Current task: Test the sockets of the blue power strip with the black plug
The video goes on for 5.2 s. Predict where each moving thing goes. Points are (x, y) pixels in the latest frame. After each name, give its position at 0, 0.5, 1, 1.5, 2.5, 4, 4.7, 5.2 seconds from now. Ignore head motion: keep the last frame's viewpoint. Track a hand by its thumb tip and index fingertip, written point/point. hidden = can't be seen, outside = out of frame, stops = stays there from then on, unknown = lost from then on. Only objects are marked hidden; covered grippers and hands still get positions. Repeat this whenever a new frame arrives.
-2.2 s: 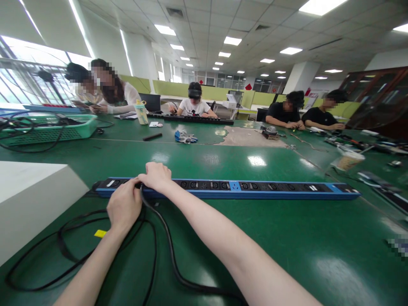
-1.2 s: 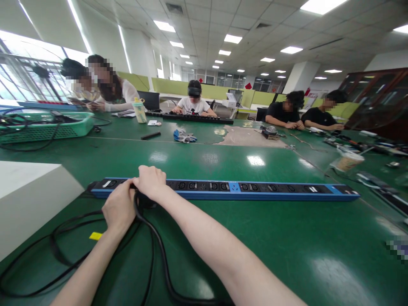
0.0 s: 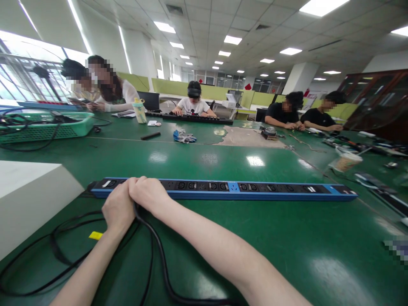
black plug with thick power cord: (136, 192) (135, 188) (141, 184) (164, 176) (168, 143) (158, 178) (157, 180) (151, 136)
right hand: (138, 185)/(138, 184) (140, 185)/(140, 181) (145, 180)/(147, 178) (170, 177)/(161, 174) (174, 146)/(174, 143) (163, 172)/(158, 177) (161, 178)/(154, 178) (159, 133)/(151, 137)

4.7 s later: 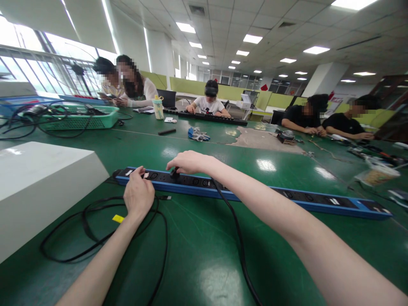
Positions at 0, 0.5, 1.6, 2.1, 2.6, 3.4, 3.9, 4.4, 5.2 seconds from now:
black plug with thick power cord: (175, 173) (175, 131) (175, 176) (175, 177) (174, 178) (173, 178) (175, 176) (175, 173) (184, 175)
left hand: (147, 179)/(144, 167) (148, 178)/(145, 168) (148, 178)/(145, 168) (147, 178)/(145, 168) (149, 179)/(149, 168) (150, 179)/(152, 170) stops
right hand: (179, 172)/(173, 172) (183, 128)/(174, 131) (174, 172)/(175, 174) (172, 175)/(174, 176) (172, 175)/(174, 177) (170, 174)/(173, 176) (176, 170)/(175, 173) (177, 173)/(173, 172) (187, 173)/(186, 175)

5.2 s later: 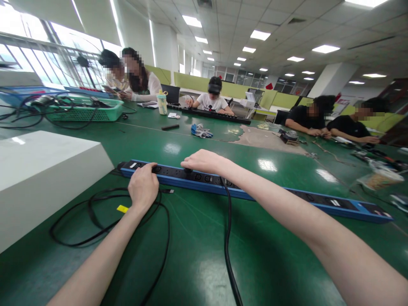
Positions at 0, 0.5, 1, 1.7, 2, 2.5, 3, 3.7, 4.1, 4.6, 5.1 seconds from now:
black plug with thick power cord: (188, 169) (189, 172) (188, 174) (188, 174) (190, 175) (189, 174) (190, 174) (226, 149) (253, 162) (223, 179) (218, 180)
left hand: (154, 173)/(157, 164) (154, 173)/(157, 164) (155, 173)/(157, 164) (155, 173)/(157, 164) (155, 172)/(157, 164) (155, 173)/(158, 164) (155, 173)/(158, 164) (157, 173)/(159, 164) (157, 173)/(159, 164) (157, 173)/(159, 164) (178, 174)/(184, 168)
right hand: (191, 168)/(190, 169) (190, 168)/(189, 169) (188, 170)/(189, 172) (188, 170)/(188, 172) (190, 171)/(190, 173) (189, 171)/(189, 174) (190, 169)/(190, 171) (231, 152)/(227, 146) (254, 157)/(251, 154) (221, 171)/(225, 173) (217, 175)/(221, 174)

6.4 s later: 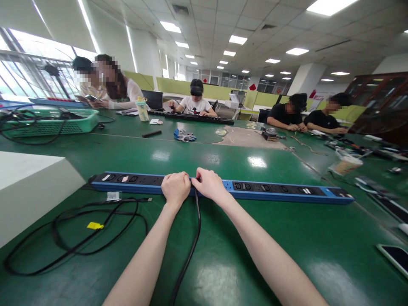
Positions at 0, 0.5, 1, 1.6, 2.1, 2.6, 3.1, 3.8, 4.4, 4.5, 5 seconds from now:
black plug with thick power cord: (194, 184) (194, 187) (195, 185) (220, 165) (241, 179) (232, 185) stops
left hand: (185, 176)/(188, 178) (185, 176)/(188, 178) (185, 176)/(187, 178) (186, 176)/(188, 178) (187, 176)/(189, 178) (205, 179)/(208, 176) (215, 183)/(217, 179) stops
right hand: (195, 179)/(197, 179) (195, 178)/(197, 176) (195, 180)/(197, 179) (221, 163)/(223, 163) (242, 175)/(244, 176) (229, 179)/(233, 180) stops

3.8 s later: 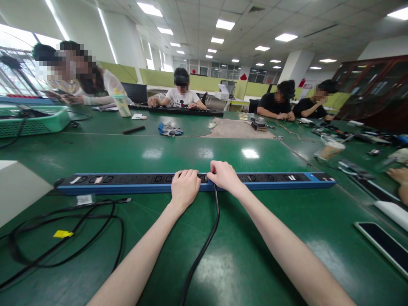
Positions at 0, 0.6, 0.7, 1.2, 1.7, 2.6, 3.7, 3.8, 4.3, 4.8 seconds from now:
black plug with thick power cord: (212, 179) (213, 180) (212, 179) (213, 180) (254, 153) (248, 177) stops
right hand: (211, 175)/(213, 175) (213, 174)/(213, 174) (212, 174)/(213, 174) (214, 174)/(215, 174) (256, 149)/(260, 152) (246, 173)/(248, 174) stops

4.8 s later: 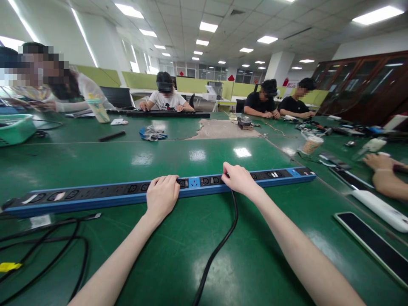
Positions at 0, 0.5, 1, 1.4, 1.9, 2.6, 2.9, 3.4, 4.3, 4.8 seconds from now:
black plug with thick power cord: (228, 178) (233, 170) (271, 160) (257, 165) (249, 174) (262, 156) (252, 173) (249, 174) stops
right hand: (226, 175)/(225, 174) (231, 165)/(232, 166) (272, 160)/(272, 158) (256, 164)/(253, 164) (255, 176)/(250, 172) (266, 147)/(267, 155) (249, 164)/(254, 172) (245, 164)/(249, 170) (242, 166)/(246, 170) (241, 166)/(247, 170)

